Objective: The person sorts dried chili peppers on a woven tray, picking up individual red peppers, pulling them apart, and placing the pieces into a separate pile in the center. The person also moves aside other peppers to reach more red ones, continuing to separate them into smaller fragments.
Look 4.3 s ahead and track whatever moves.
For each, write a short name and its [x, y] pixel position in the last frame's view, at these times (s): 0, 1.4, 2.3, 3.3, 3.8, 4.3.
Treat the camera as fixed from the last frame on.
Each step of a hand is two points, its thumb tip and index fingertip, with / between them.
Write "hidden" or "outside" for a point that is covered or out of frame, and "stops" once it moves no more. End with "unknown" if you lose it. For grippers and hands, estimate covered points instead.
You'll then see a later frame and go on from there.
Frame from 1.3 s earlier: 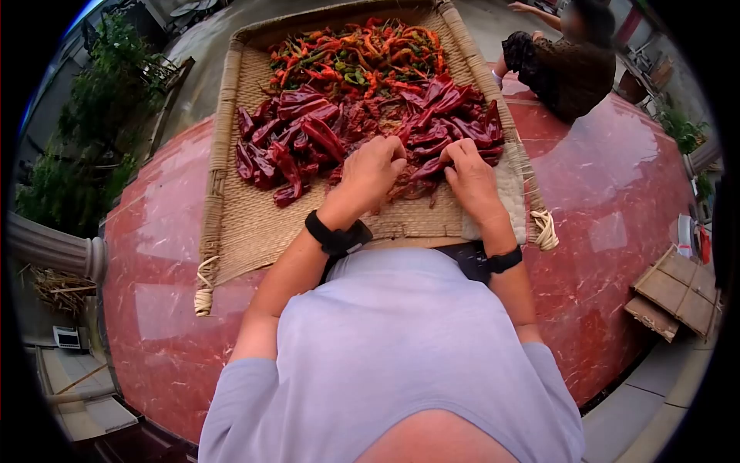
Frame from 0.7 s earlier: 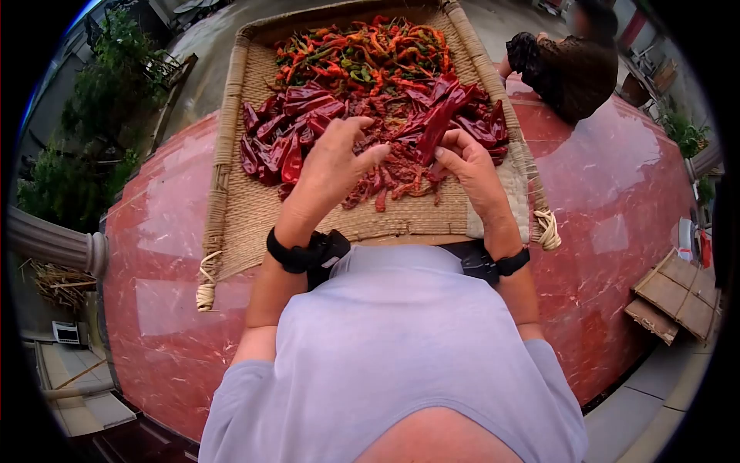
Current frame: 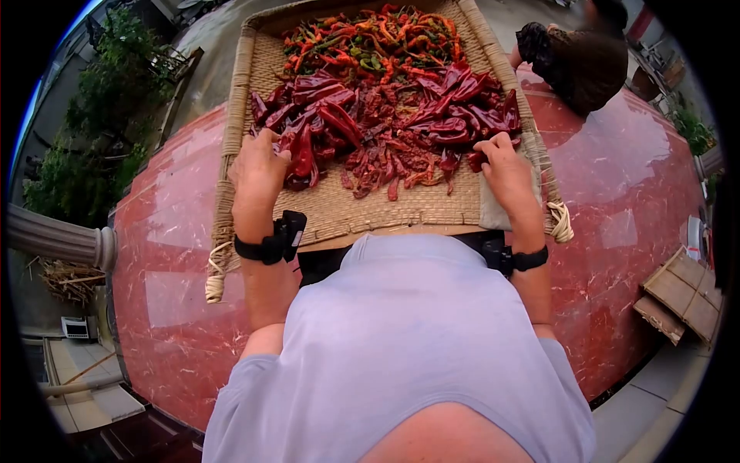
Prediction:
dark red dried pepper: hidden [453, 145] [438, 130] [427, 125] [279, 138] hidden
left hand: [284, 152]/[272, 142] [330, 140]/[326, 122] [308, 143]/[296, 127] [416, 149]/[408, 126] [279, 141]/[265, 126] [416, 151]/[413, 125]
right hand: [488, 162]/[481, 150] [471, 156]/[470, 144] [455, 145]/[452, 139] [437, 132]/[438, 114] [445, 140]/[433, 133] [417, 134]/[410, 129]

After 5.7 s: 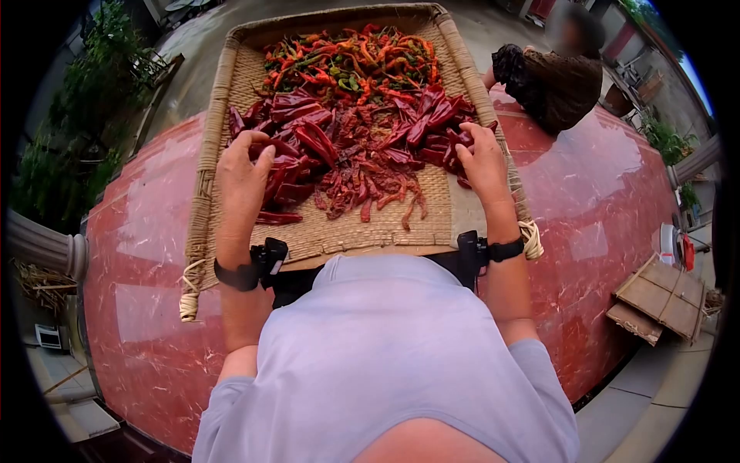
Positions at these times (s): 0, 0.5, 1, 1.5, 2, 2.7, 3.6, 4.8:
long dark red dried pepper: [458, 141] [437, 152] [288, 135] hidden hidden hidden hidden hidden
dark red dried pepper: hidden hidden [487, 135] [475, 148] [315, 138] hidden hidden hidden
dark red dried pepper: hidden hidden hidden [396, 157] [396, 157] [369, 160] [248, 139] hidden
left hand: [271, 151]/[264, 139] [365, 170]/[359, 146] [271, 155]/[264, 144] [332, 167]/[332, 143] [315, 154]/[305, 138] [367, 175]/[367, 150] [246, 166]/[239, 151] [366, 187]/[369, 158]
right hand: [459, 145]/[464, 125] [438, 150]/[442, 143] [482, 135]/[497, 116] [483, 140]/[488, 132] [403, 142]/[407, 131] [380, 158]/[373, 154] [377, 131]/[373, 120] [453, 169]/[459, 161]

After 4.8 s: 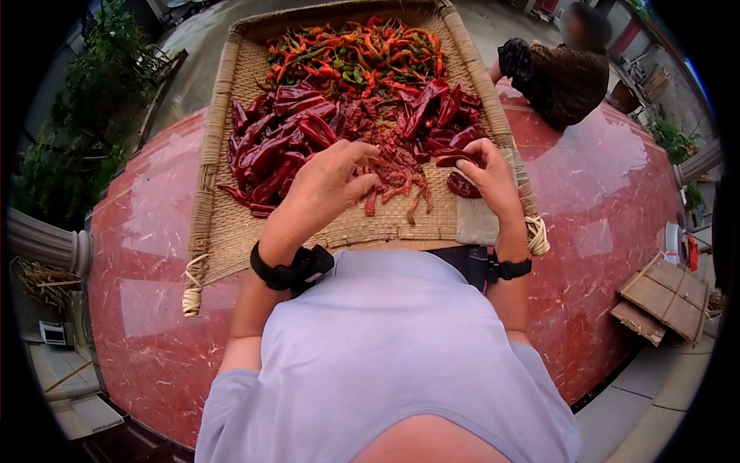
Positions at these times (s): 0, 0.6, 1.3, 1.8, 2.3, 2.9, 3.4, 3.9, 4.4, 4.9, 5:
slender dark red dried pepper: [456, 159] [408, 165] [239, 115] hidden hidden hidden hidden hidden hidden hidden hidden
short wide dark red dried pepper: [462, 185] [460, 185] [459, 184] [412, 181] [234, 118] hidden hidden hidden hidden hidden hidden
dark red dried pepper: hidden hidden [463, 141] [463, 141] [440, 148] [394, 164] [286, 109] hidden hidden hidden hidden
broad dark red dried pepper: hidden hidden hidden hidden hidden hidden [439, 143] [430, 150] [400, 157] [396, 151] [397, 149]
left hand: [370, 181]/[373, 151] [401, 176]/[397, 161] [245, 123]/[226, 125] [387, 176]/[387, 140] [244, 127]/[235, 116] [396, 182]/[395, 158] [295, 119]/[281, 95] [378, 181]/[379, 166] [390, 165]/[378, 135] [375, 170]/[366, 133] [379, 170]/[369, 139]
right hand: [459, 163]/[465, 155] [421, 165]/[418, 154] [468, 188]/[471, 176] [418, 187]/[420, 176] [462, 151]/[453, 136] [406, 167]/[407, 155] [444, 158]/[452, 133] [442, 162]/[443, 147] [406, 169]/[405, 155] [403, 162]/[404, 148] [402, 157]/[404, 146]

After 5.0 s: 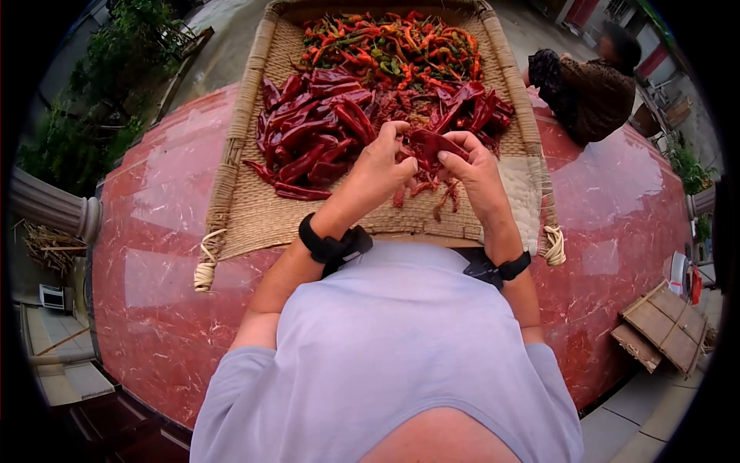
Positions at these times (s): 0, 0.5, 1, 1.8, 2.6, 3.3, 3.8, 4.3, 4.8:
broad dark red dried pepper: [434, 144] [446, 144] [349, 94] hidden hidden hidden hidden hidden hidden
dark red dried pepper: hidden hidden hidden hidden [461, 116] [326, 75] hidden hidden hidden
dark red dried pepper: hidden hidden hidden hidden hidden [458, 96] [434, 101] [311, 84] hidden
left hand: [415, 162]/[406, 130] [348, 108]/[320, 77] [344, 111]/[331, 94] [409, 130]/[396, 121] [430, 146]/[423, 124] [327, 88]/[302, 64] [416, 139]/[404, 120] [310, 85]/[279, 77] [428, 159]/[431, 142]
right hand: [439, 153]/[440, 141] [461, 141]/[449, 140] [448, 165]/[450, 143] [448, 149]/[449, 135] [464, 134]/[471, 133] [482, 103]/[468, 75] [449, 116]/[446, 109] [489, 116]/[495, 100] [484, 127]/[491, 117]

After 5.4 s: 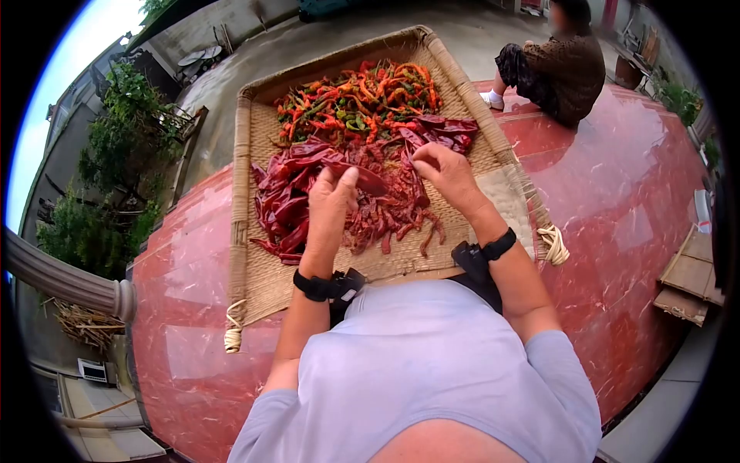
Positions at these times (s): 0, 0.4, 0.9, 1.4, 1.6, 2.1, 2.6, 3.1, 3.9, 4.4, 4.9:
long dark red dried pepper: [363, 178] [306, 169] hidden hidden hidden hidden hidden hidden hidden hidden hidden
dark red dried pepper: hidden [436, 166] [386, 192] [284, 183] hidden hidden hidden hidden hidden hidden hidden
dark red dried pepper: hidden hidden hidden hidden [420, 179] [382, 202] hidden hidden hidden hidden hidden
dark red dried pepper: hidden hidden hidden hidden hidden hidden [411, 150] [415, 154] [338, 185] hidden hidden
left hand: [353, 167]/[352, 177] [306, 171]/[290, 159] [396, 205]/[395, 194] [295, 181]/[272, 164] [337, 182]/[330, 166] [377, 204]/[377, 190] [366, 204]/[358, 187] [382, 216]/[380, 201] [343, 202]/[318, 166] [386, 190]/[377, 164] [403, 187]/[408, 176]
right hand: [415, 166]/[417, 160] [444, 172]/[445, 156] [396, 193]/[391, 187] [413, 201]/[414, 183] [421, 195]/[418, 180] [407, 182]/[406, 173] [418, 182]/[412, 171] [419, 170]/[420, 164] [416, 161]/[415, 138] [418, 166]/[414, 152] [415, 160]/[415, 154]

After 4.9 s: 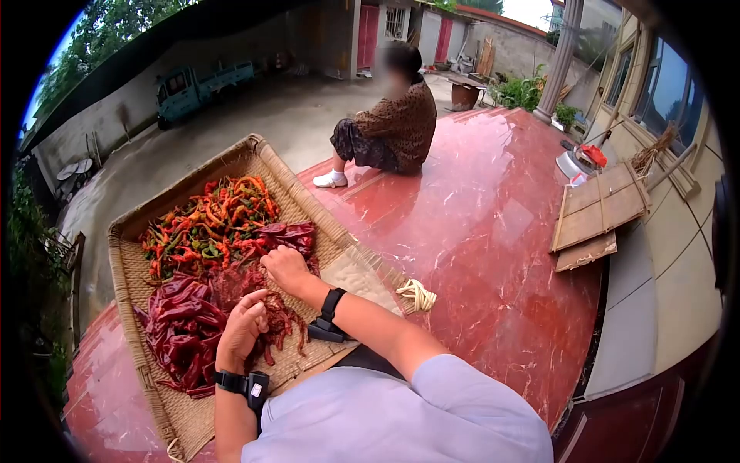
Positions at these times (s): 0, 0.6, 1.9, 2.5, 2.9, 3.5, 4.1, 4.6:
dark red dried pepper: hidden [246, 295] [219, 290] hidden hidden hidden hidden hidden
long dark red dried pepper: hidden hidden hidden [278, 263] [240, 281] [223, 292] hidden hidden
dark red dried pepper: hidden hidden hidden hidden hidden [282, 276] [241, 293] [220, 293]
left hand: [262, 303]/[265, 290] [252, 302]/[255, 292] [213, 297]/[209, 285] [243, 300]/[243, 292] [237, 296]/[237, 289] [229, 298]/[214, 284] [235, 298]/[232, 290] [222, 299]/[212, 289]
right hand: [269, 270]/[268, 264] [247, 288]/[239, 280] [260, 292]/[255, 289] [287, 269]/[279, 253] [258, 281]/[253, 264] [294, 282]/[281, 274] [247, 297]/[243, 287] [291, 281]/[290, 271]

